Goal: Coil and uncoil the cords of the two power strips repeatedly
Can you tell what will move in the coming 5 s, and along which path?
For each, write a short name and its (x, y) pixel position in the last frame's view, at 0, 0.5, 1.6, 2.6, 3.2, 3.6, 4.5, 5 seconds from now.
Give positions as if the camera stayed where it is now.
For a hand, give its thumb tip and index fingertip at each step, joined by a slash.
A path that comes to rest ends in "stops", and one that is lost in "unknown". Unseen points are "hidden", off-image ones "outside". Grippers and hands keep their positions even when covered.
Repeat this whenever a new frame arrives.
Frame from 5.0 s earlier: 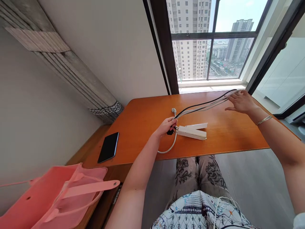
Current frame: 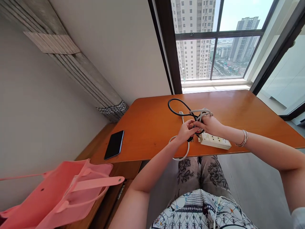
cream-yellow power strip with cord: (215, 141) (217, 142) (216, 141) (214, 144) (209, 142) (209, 144) (208, 139) (207, 138)
left hand: (201, 127)/(196, 125) (201, 125)/(195, 124) (205, 124)/(207, 114) (202, 116)/(197, 103) (200, 112)/(194, 97) (202, 112)/(195, 96) (193, 121)/(194, 121) (170, 93)/(170, 95)
right hand: (194, 122)/(199, 127) (198, 120)/(201, 126) (197, 116)/(198, 115) (214, 98)/(203, 105) (194, 101)/(200, 106) (200, 83)/(199, 94) (214, 83)/(213, 94) (208, 85)/(208, 95)

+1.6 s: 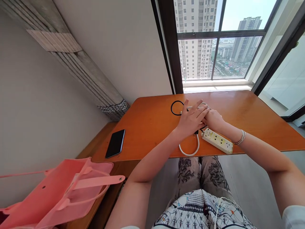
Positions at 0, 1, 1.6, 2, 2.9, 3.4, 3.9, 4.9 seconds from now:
cream-yellow power strip with cord: (217, 141) (216, 144) (210, 142) (211, 144) (209, 139) (208, 138) (201, 137) (191, 122)
white power strip with blue sockets and cord: hidden hidden (213, 125) (212, 126) (214, 123) (213, 123) (209, 124) (207, 124)
left hand: (206, 124)/(208, 114) (203, 116)/(198, 103) (201, 112)/(195, 97) (203, 112)/(196, 96) (193, 121)/(195, 121) (171, 93)/(171, 95) (189, 90)/(190, 90) (206, 130)/(205, 124)
right hand: (198, 116)/(199, 115) (215, 98)/(204, 105) (195, 100)/(202, 106) (202, 83)/(200, 94) (216, 83)/(214, 94) (210, 85)/(210, 95) (203, 82)/(203, 93) (210, 80)/(208, 90)

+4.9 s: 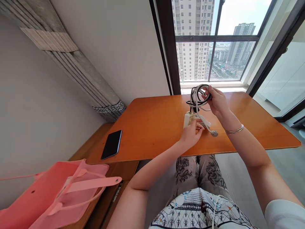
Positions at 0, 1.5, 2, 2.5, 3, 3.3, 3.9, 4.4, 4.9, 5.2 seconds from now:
cream-yellow power strip with cord: (189, 122) (180, 133) (180, 134) (186, 137) (183, 135) (177, 135) (161, 133) (143, 127) (137, 124) (139, 127)
white power strip with blue sockets and cord: (204, 123) (197, 121) (199, 126) (207, 133) (201, 129) (195, 129) (181, 130) (160, 123) (156, 121) (150, 119)
left hand: (203, 130)/(202, 124) (196, 110)/(193, 115) (198, 111)/(198, 116) (199, 113)/(199, 113) (191, 115)/(190, 115) (185, 113)/(184, 119) (171, 113)/(169, 118) (150, 111)/(148, 113) (150, 107)/(143, 101) (168, 120)/(166, 110)
right hand: (207, 82)/(205, 91) (203, 86)/(203, 91) (200, 86)/(200, 92) (200, 88)/(201, 94) (200, 88)/(199, 92) (193, 94)/(196, 99) (186, 107)/(187, 107) (188, 121)/(187, 120) (191, 121)/(190, 120) (191, 122)/(190, 121)

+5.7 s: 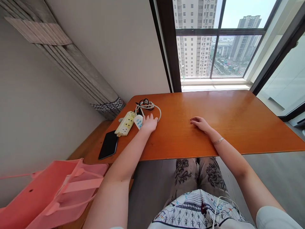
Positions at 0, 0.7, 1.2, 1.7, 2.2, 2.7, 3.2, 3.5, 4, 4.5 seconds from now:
cream-yellow power strip with cord: (125, 124) (125, 123) (125, 123) (125, 123) (125, 123) (125, 123) (125, 123) (125, 123) (119, 125) (120, 128)
white power strip with blue sockets and cord: (139, 122) (141, 123) (141, 123) (141, 123) (141, 123) (141, 123) (141, 123) (141, 123) (141, 123) (144, 126)
left hand: (153, 125)/(157, 119) (190, 124)/(191, 117) (184, 120)/(185, 118) (186, 120)/(187, 119) (187, 122)/(189, 121) (188, 123)/(189, 121) (190, 126)/(191, 126) (179, 119)/(181, 116) (138, 107)/(129, 104) (148, 112)/(139, 111)
right hand: (191, 122)/(190, 121) (194, 119)/(193, 120) (191, 124)/(191, 125) (191, 123)/(194, 127) stops

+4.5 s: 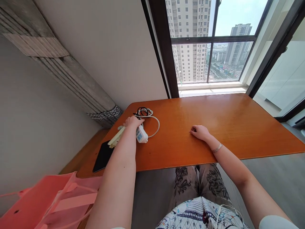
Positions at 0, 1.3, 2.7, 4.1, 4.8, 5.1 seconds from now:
cream-yellow power strip with cord: (117, 137) (166, 123) (165, 124) stops
white power strip with blue sockets and cord: (142, 134) (174, 136) (163, 140) stops
left hand: (146, 119)/(137, 118) (181, 121)/(184, 115) (189, 120)/(185, 117) (188, 122)/(186, 120) (191, 125)/(190, 125) (191, 125)/(192, 123)
right hand: (190, 131)/(192, 132) (198, 117)/(197, 115) (196, 122)/(196, 114) (200, 116)/(198, 118) (207, 112)/(205, 111) (201, 116)/(201, 113)

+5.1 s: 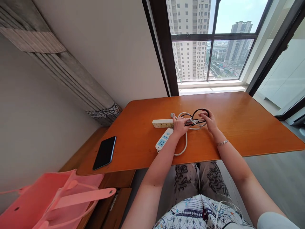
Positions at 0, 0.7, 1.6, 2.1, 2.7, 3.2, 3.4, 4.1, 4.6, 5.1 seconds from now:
cream-yellow power strip with cord: (164, 123) (163, 123) (162, 123) (162, 122) (163, 123) (163, 123) (164, 123) (164, 120) (169, 119) (175, 119)
white power strip with blue sockets and cord: (164, 139) (164, 139) (160, 140) (163, 138) (165, 138) (162, 137) (161, 137) (169, 133) (177, 121) (173, 129)
left hand: (191, 123)/(192, 121) (191, 126)/(189, 110) (178, 120)/(176, 114) (182, 109)/(177, 105) (217, 122)/(216, 109) (185, 116)/(187, 113) (189, 120)/(189, 119) (178, 106)/(180, 106) (166, 88)/(166, 92) (168, 92)/(167, 96)
right hand: (201, 114)/(201, 111) (198, 116)/(200, 111) (195, 121)/(195, 119) (193, 123)/(195, 114) (192, 120)/(190, 115) (223, 107)/(217, 113) (226, 106)/(223, 111) (214, 109)/(215, 107) (206, 115)/(207, 113) (212, 111)/(212, 111)

